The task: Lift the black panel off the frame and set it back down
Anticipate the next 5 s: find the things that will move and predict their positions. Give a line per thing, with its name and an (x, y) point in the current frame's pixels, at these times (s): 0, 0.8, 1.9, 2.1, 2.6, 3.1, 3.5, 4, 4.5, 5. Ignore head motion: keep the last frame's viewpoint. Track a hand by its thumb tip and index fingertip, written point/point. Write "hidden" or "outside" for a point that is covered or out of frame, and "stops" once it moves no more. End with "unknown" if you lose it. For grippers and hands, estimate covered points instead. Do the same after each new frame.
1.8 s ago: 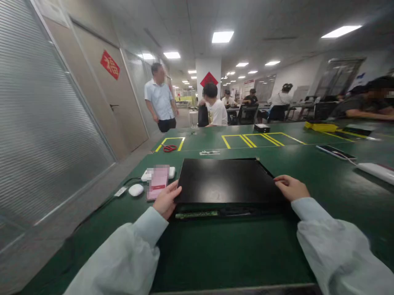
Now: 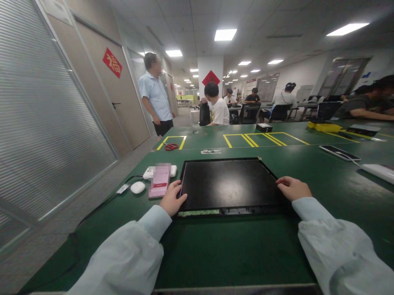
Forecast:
black flat panel: (228, 182) (229, 182) (229, 183) (229, 182) (228, 178) (228, 177) (227, 177) (227, 176) (228, 172) (228, 172)
left hand: (185, 195)/(186, 188) (185, 195)/(186, 188) (180, 196)/(182, 183) (181, 192)/(182, 178) (180, 186)/(176, 175) (184, 184)/(185, 179) (184, 183)/(186, 179) (189, 188)/(189, 176) (189, 188)/(187, 173) (186, 186)/(185, 171)

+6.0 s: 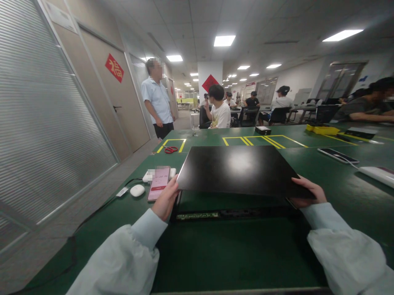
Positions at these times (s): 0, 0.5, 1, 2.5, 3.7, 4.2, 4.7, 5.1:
black flat panel: (239, 170) (276, 169) (313, 168) (277, 162) (227, 177) (223, 177) stops
left hand: (180, 182)/(182, 174) (197, 214)/(196, 193) (198, 221)/(200, 199) (193, 200)/(191, 184) (173, 185)/(175, 172) (174, 186)/(176, 172) (176, 185)/(175, 176) (179, 187)/(177, 178)

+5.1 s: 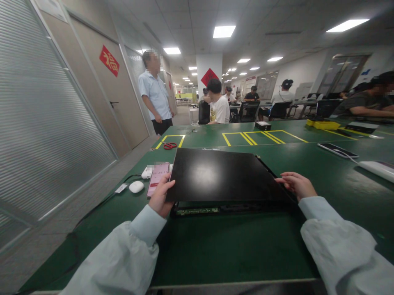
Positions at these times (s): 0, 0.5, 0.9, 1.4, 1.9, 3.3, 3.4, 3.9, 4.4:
black flat panel: (222, 175) (225, 177) (226, 176) (226, 177) (226, 176) (227, 176) (227, 176) (227, 181) (227, 182)
left hand: (177, 182)/(175, 173) (180, 182)/(179, 173) (183, 182)/(184, 172) (182, 179)/(184, 175) (182, 182)/(182, 176) (184, 182)/(183, 175) (182, 183)/(181, 176) (181, 192)/(181, 185) (181, 193)/(182, 186)
right hand: (282, 178)/(282, 175) (281, 178)/(282, 177) (282, 177)/(282, 179) (280, 179)/(280, 180) stops

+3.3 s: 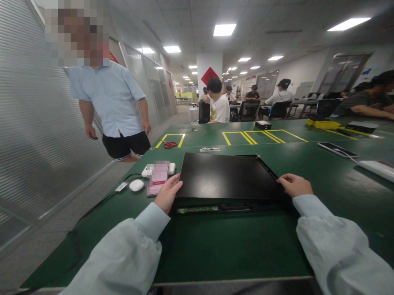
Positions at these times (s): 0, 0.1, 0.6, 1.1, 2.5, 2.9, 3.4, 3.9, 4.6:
left hand: (184, 181)/(184, 174) (183, 183)/(182, 175) (182, 191)/(182, 184) (182, 192)/(182, 186) (177, 194)/(184, 184) (181, 190)/(182, 178) (179, 185)/(179, 177) (183, 183)/(178, 176) (184, 183)/(185, 175)

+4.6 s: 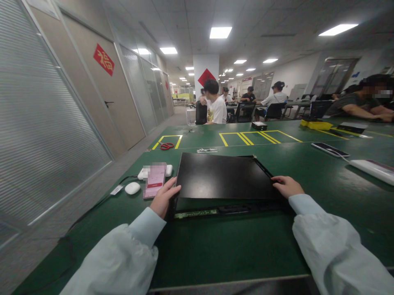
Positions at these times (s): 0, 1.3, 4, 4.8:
black flat panel: (222, 175) (225, 167) (274, 156) (221, 174)
left hand: (181, 185)/(182, 177) (169, 181)/(171, 168) (183, 189)/(183, 183) (168, 183)/(171, 173)
right hand: (274, 184)/(270, 180) (283, 171)/(274, 169) (299, 171)/(304, 166) (278, 177)/(272, 170)

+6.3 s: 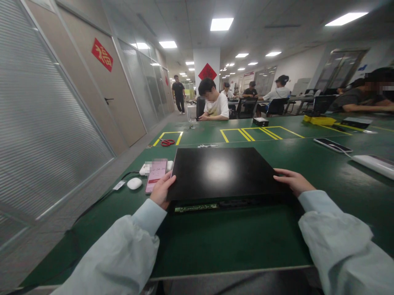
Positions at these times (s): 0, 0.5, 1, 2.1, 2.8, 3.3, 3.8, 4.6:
left hand: (179, 177)/(179, 170) (182, 178)/(183, 171) (184, 177)/(185, 170) (183, 186)/(185, 170) (185, 186)/(187, 171) (185, 188)/(188, 172) unknown

